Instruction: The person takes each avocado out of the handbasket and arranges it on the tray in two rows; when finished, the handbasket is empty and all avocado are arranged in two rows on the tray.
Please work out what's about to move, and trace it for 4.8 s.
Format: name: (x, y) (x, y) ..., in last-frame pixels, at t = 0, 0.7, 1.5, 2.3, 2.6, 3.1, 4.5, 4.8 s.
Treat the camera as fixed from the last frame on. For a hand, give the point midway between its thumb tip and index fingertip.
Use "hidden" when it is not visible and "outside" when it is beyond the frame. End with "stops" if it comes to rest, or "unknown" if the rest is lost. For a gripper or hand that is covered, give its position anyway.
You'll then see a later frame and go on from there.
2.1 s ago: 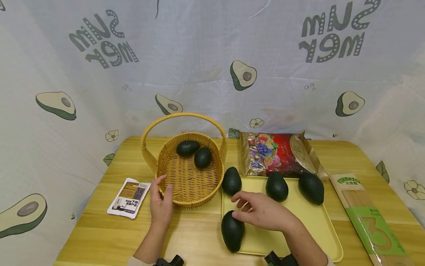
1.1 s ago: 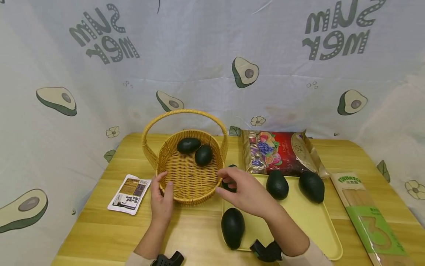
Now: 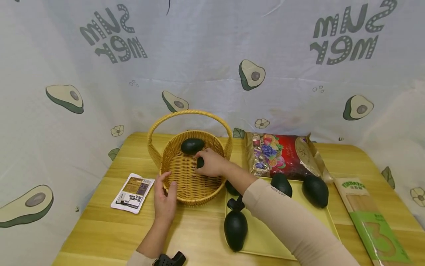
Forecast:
dark green avocado: (203, 161) (197, 163) (238, 177) (281, 218) (286, 225) (288, 238) stops
right hand: (203, 164) (197, 162) (240, 173) (281, 211) (285, 219) (287, 232) (287, 216) (272, 208)

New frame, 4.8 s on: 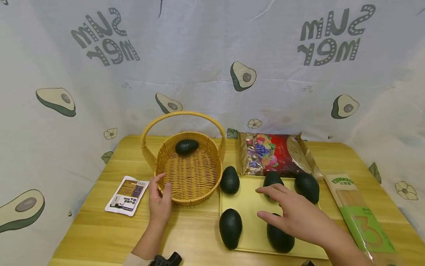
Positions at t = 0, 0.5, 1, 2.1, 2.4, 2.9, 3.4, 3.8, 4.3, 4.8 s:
dark green avocado: (187, 147) (187, 147) (187, 147) (185, 148) (185, 148) (184, 150) (183, 156) (182, 158) stops
right hand: (265, 204) (252, 193) (230, 173) (189, 148) (189, 150) (189, 152) (187, 155) (186, 158) (183, 153) (181, 158)

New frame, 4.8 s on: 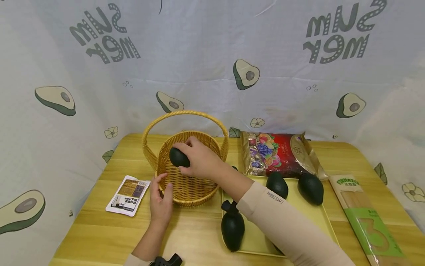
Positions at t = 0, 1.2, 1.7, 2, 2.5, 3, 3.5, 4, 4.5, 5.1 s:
dark green avocado: (181, 157) (211, 157) (246, 165) (269, 173) (297, 198) (318, 220) (323, 234) (329, 237) stops
right hand: (183, 158) (212, 158) (246, 164) (268, 170) (300, 193) (321, 213) (326, 227) (332, 228) (331, 226) (332, 214)

